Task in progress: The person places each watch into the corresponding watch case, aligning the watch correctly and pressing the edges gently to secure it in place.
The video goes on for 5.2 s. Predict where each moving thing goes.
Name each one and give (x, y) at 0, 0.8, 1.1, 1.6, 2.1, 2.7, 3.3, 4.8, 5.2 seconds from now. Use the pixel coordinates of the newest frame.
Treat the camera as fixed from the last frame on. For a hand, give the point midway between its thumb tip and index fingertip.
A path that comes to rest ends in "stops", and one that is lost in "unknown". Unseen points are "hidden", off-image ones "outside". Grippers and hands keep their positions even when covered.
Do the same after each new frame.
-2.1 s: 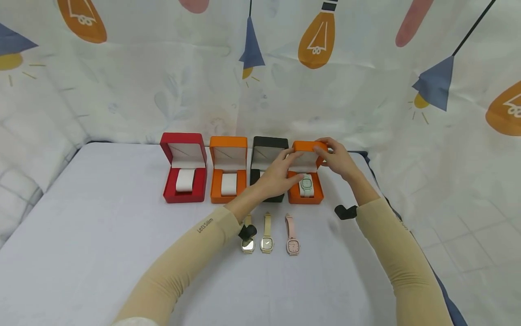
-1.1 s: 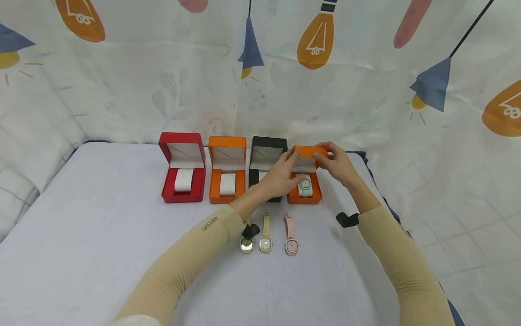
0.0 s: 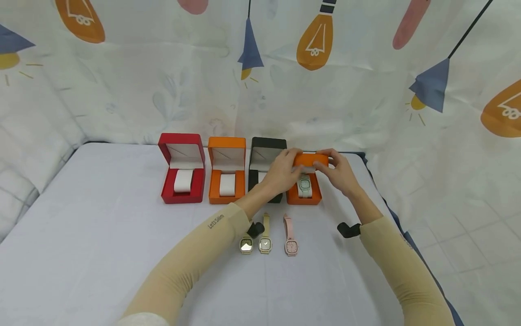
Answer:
left hand: (296, 159) (298, 165) (298, 166) (298, 168) (297, 170) (297, 172) (297, 176) (296, 187) (295, 191)
right hand: (309, 158) (309, 164) (308, 165) (307, 167) (307, 169) (307, 172) (308, 175) (306, 187) (306, 187)

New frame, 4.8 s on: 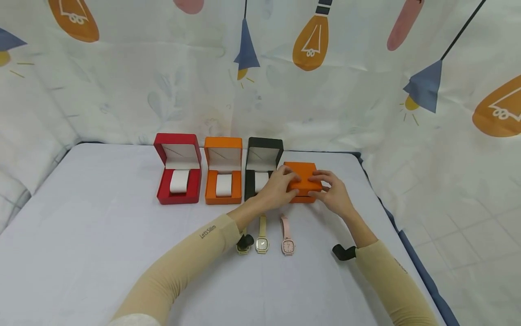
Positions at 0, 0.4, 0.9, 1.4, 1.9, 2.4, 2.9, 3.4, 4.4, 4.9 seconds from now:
left hand: (293, 187) (291, 190) (287, 192) (278, 192) (271, 194) (263, 199) (256, 209) (251, 216) (243, 223) (240, 224)
right hand: (302, 186) (302, 187) (300, 183) (298, 182) (293, 179) (285, 174) (268, 175) (254, 181) stops

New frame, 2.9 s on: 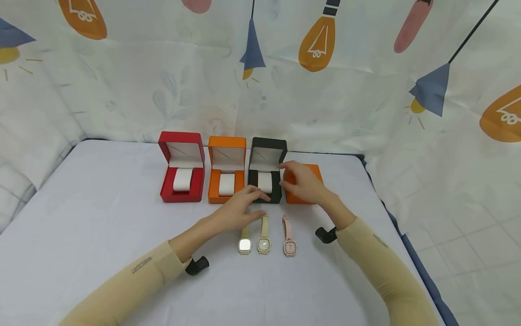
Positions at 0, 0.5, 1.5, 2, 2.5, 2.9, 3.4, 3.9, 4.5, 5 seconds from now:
left hand: (259, 209) (254, 216) (246, 223) (242, 224) (240, 225) (238, 225) (234, 228) (236, 238) (237, 244) (237, 245)
right hand: (271, 175) (257, 181) (255, 184) (256, 183) (255, 180) stops

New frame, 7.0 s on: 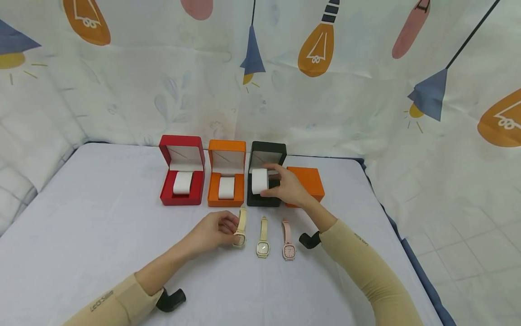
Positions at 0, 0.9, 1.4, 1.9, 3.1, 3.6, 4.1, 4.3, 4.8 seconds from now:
white watch cushion: (260, 181) (261, 188) (258, 196) (255, 202) (254, 205) (255, 202) stops
cream wristwatch: (239, 239) (235, 222) (234, 217) (235, 212) (241, 210) (241, 207) (242, 205) stops
left hand: (231, 235) (226, 218) (225, 213) (225, 206) (231, 205) (233, 207) stops
right hand: (253, 181) (255, 188) (252, 196) (249, 204) (246, 205) (247, 203) (248, 203) stops

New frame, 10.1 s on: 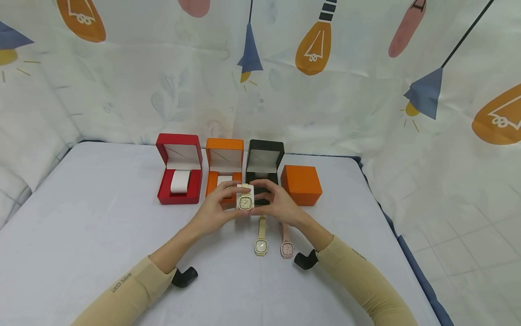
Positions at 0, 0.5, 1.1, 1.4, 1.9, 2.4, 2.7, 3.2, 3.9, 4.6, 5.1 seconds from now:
white watch cushion: (245, 197) (245, 197) (245, 198) (246, 198) (246, 198) (247, 198) (247, 198) (250, 193) (256, 187) (259, 183) (261, 183)
cream wristwatch: (245, 203) (245, 200) (245, 197) (246, 197) (246, 196) (248, 196) (248, 195) (252, 192) (257, 185) (258, 180) (261, 180)
left hand: (240, 203) (240, 201) (240, 198) (240, 198) (241, 197) (242, 196) (241, 195) (239, 192) (237, 192) stops
right hand: (241, 199) (241, 198) (241, 199) (242, 199) (243, 199) (243, 199) (242, 199) (246, 195) (251, 189) (254, 182) (256, 183)

